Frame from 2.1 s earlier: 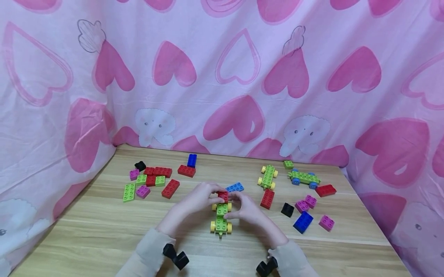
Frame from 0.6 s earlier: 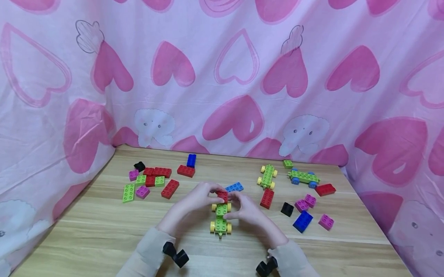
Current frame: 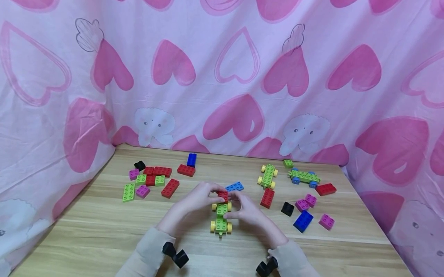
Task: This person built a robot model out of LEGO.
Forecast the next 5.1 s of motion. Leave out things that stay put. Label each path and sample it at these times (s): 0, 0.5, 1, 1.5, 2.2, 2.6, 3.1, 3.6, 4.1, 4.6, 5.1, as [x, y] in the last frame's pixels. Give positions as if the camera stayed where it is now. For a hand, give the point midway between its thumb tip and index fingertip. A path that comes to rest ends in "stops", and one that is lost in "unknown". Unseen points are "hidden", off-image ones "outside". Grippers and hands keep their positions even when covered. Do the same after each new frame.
small red square brick: [223, 197] [222, 197] [222, 196] [222, 197] [222, 197] [220, 198] [205, 195] [193, 193] [186, 191] stops
green car base with yellow wheels and green brick: [221, 216] [221, 216] [221, 216] [221, 216] [221, 217] [218, 217] [203, 215] [190, 213] [184, 211] stops
left hand: [226, 197] [227, 197] [226, 197] [223, 197] [221, 205] [217, 206] [202, 204] [190, 201] [182, 199] [179, 197] [183, 197]
right hand: [225, 206] [225, 206] [225, 206] [225, 205] [224, 205] [221, 206] [205, 204] [192, 202] [185, 199] [183, 198] [201, 189]

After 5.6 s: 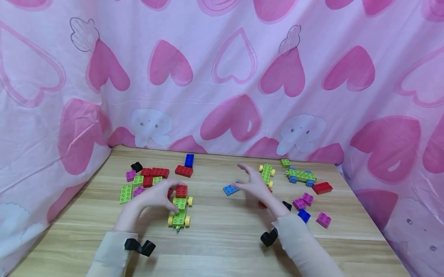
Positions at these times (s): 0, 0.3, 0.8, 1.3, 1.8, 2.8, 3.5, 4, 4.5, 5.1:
green car base with yellow wheels: [266, 175] [266, 175] [266, 175] [265, 175] [265, 174] [262, 168] [245, 182] [234, 203] [233, 213] [233, 217]
left hand: [182, 199] [183, 199] [183, 199] [183, 199] [183, 199] [187, 193] [207, 179] [225, 192] [231, 205] [233, 211]
right hand: [235, 175] [252, 171] [263, 170] [264, 172] [264, 172] [262, 166] [243, 181] [233, 201] [229, 211] [228, 215]

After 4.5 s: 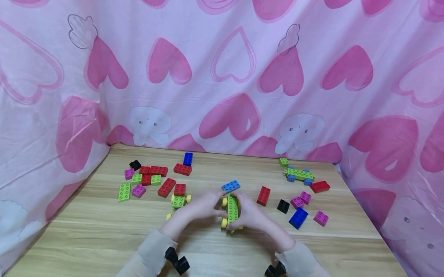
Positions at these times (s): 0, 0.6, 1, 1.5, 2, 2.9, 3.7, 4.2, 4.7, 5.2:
left hand: [230, 204] [231, 209] [231, 210] [230, 215] stops
right hand: [228, 210] [226, 214] [228, 213] [243, 204] [273, 192] [299, 196] [298, 200] [295, 197] [293, 202] [291, 199]

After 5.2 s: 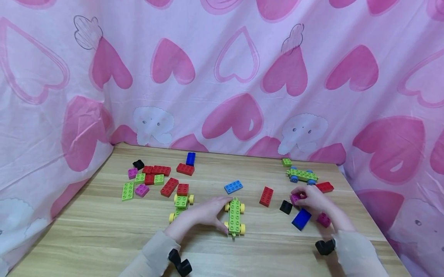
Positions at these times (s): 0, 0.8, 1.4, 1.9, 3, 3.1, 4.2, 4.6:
magenta square brick: [296, 199] [295, 197] [286, 179] [267, 175] [238, 199] [237, 202] [236, 206] [236, 206]
right hand: [294, 200] [295, 199] [287, 179] [267, 176] [236, 201] [235, 204] [233, 207] [232, 208]

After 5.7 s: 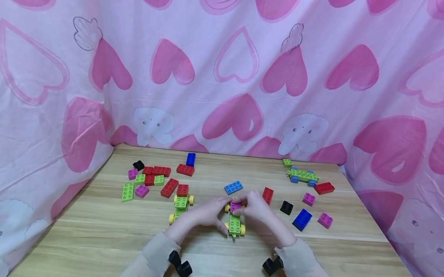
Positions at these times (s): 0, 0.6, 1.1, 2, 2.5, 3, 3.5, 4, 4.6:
left hand: [233, 216] [233, 217] [232, 217] [234, 213] [228, 206] [198, 186] [158, 174] [136, 177] [128, 189]

